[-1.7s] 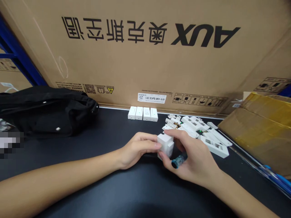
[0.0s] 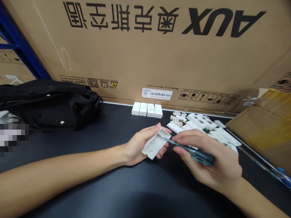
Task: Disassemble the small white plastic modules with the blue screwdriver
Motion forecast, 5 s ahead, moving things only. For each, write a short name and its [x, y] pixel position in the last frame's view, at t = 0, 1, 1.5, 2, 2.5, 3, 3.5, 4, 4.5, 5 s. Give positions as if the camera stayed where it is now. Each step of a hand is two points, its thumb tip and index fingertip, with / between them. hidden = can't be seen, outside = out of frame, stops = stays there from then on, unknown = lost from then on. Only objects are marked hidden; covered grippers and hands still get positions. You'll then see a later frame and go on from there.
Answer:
blue screwdriver: [191, 151] [189, 150] [183, 147] [179, 145] [176, 143] [184, 138] [184, 146] [191, 139] [189, 142] [201, 129]
white plastic module housing: [156, 143] [157, 139] [155, 135] [154, 136] [150, 144] [150, 144] [150, 144] [150, 144] [146, 141] [153, 155]
small white rocker button: hidden hidden hidden hidden [145, 119] [150, 126] [145, 122] [140, 116] [144, 122] [160, 132]
left hand: [161, 122]/[172, 134] [169, 131]/[171, 131] [174, 138]/[172, 142] [160, 121]/[158, 129] [156, 117]/[152, 122] [158, 127]/[153, 130] [153, 121]/[147, 127] [147, 117]/[141, 121] [153, 124]/[146, 123] [159, 132]/[156, 127]
right hand: [176, 146]/[175, 145] [176, 143]/[174, 143] [167, 148]/[162, 150] [169, 140]/[174, 150] [179, 139]/[190, 150] [179, 137]/[178, 140] [179, 140]/[182, 147] [185, 133]/[188, 141] [184, 137]/[188, 144] [193, 127]/[190, 128]

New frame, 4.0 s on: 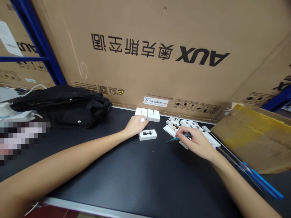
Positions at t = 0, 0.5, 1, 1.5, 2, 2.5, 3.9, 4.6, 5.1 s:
blue screwdriver: [180, 137] [178, 139] [186, 130] [180, 130] [163, 136] [170, 133] [169, 131] [171, 133] [170, 130]
white plastic module housing: [148, 134] [148, 137] [154, 145] [155, 147] [158, 146] [166, 141] hidden [172, 139] [172, 139]
white plastic module housing: [138, 111] [138, 111] [138, 111] [138, 111] [138, 113] [138, 115] [160, 139] [156, 135] [155, 131]
small white rocker button: [142, 120] [145, 125] [158, 133] [161, 128] stops
left hand: [148, 120]/[143, 124] [152, 126]/[146, 126] [157, 133]/[155, 129] [155, 136]/[160, 136] [139, 118]/[138, 114] [141, 119]/[140, 115] [160, 145]/[165, 136] [158, 143]/[159, 134] [165, 141]/[160, 131]
right hand: [175, 133]/[178, 139] [175, 135]/[177, 141] [181, 128]/[179, 130] [177, 130]/[179, 129] [166, 139]/[159, 134] [171, 135]/[165, 132] [170, 135]/[164, 129] [174, 132]/[175, 139] [174, 131]/[180, 141]

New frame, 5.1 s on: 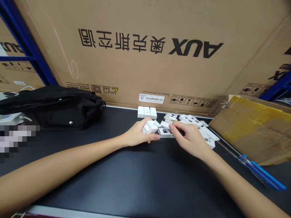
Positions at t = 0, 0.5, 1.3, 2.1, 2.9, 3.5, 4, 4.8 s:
blue screwdriver: [166, 125] [164, 122] [181, 125] [181, 129] [186, 125] [184, 129] [185, 131] [176, 134]
white plastic module housing: [151, 127] [146, 132] [153, 140] [154, 138] [154, 130] [152, 133] [150, 131] [152, 134]
left hand: [161, 137]/[155, 127] [155, 126]/[150, 126] [161, 151]/[161, 137] [162, 147]/[164, 133] [157, 136]/[148, 125] [156, 139]/[147, 127] [154, 140]/[157, 126] [158, 143]/[158, 130]
right hand: [169, 126]/[177, 136] [170, 124]/[172, 130] [174, 123]/[174, 120] [176, 125]/[174, 130] [178, 122]/[179, 125] [174, 127]/[174, 128] [175, 131]/[176, 131] [164, 136]/[166, 137]

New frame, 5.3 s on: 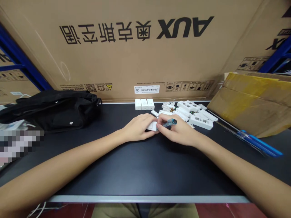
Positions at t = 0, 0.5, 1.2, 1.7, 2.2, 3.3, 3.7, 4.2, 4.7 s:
blue screwdriver: [169, 124] [188, 109] [163, 136] [164, 136] [164, 136] [167, 128] [167, 128] [167, 126] [169, 127]
white plastic module housing: [153, 126] [149, 121] [151, 117] [148, 118] [152, 123] [154, 125] [155, 122] [155, 121] [156, 123]
white module back plate: hidden [157, 133] [154, 135] [159, 138] [159, 139] [165, 142] stops
left hand: [156, 132]/[157, 124] [157, 127]/[154, 119] [155, 124]/[155, 111] [154, 122]/[149, 119] [158, 133]/[150, 126] [153, 130]/[153, 126] [152, 125]/[151, 124] [152, 126]/[148, 125] [150, 128]/[146, 128]
right hand: [158, 126]/[162, 129] [171, 107]/[172, 119] [164, 138]/[162, 136] [164, 140]/[168, 137] [164, 141]/[167, 139] [167, 131]/[171, 132] [167, 132]/[171, 132] [168, 128]/[160, 124] [168, 130]/[159, 125]

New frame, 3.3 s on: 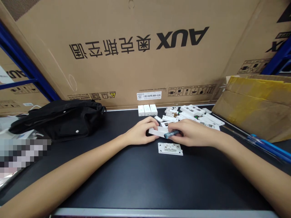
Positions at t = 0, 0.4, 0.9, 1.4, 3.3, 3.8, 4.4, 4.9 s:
blue screwdriver: [171, 134] [171, 135] [172, 132] [174, 133] [176, 121] stops
left hand: [158, 137]/[158, 133] [156, 132]/[155, 131] [156, 133]/[152, 132] [155, 135]/[151, 135] stops
right hand: [172, 138]/[176, 138] [172, 138]/[176, 138] [173, 135]/[165, 130] [172, 137]/[163, 131] [169, 125]/[164, 124] stops

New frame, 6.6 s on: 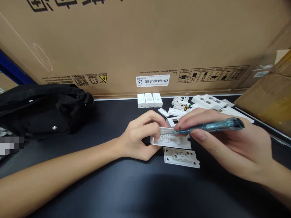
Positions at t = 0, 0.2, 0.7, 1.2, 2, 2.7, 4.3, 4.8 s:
blue screwdriver: [206, 127] [205, 128] [205, 128] [213, 134] [204, 131] [204, 130] [199, 130] [200, 132]
white plastic module housing: [171, 138] [171, 138] [171, 139] [171, 139] [171, 139] [171, 140] [169, 138] [162, 114]
left hand: [164, 140]/[154, 144] [164, 140]/[154, 143] [163, 140]/[153, 144] [167, 143]/[152, 145] [167, 144]/[150, 145] [168, 145]/[151, 145] [167, 144]/[151, 144] [160, 113]/[164, 119]
right hand: [189, 132]/[180, 130] [188, 133]/[179, 130] [188, 133]/[180, 131] [186, 135]/[190, 130] [184, 134]/[188, 124] [182, 131]/[186, 126] [173, 131]/[181, 128] [185, 129]/[174, 123]

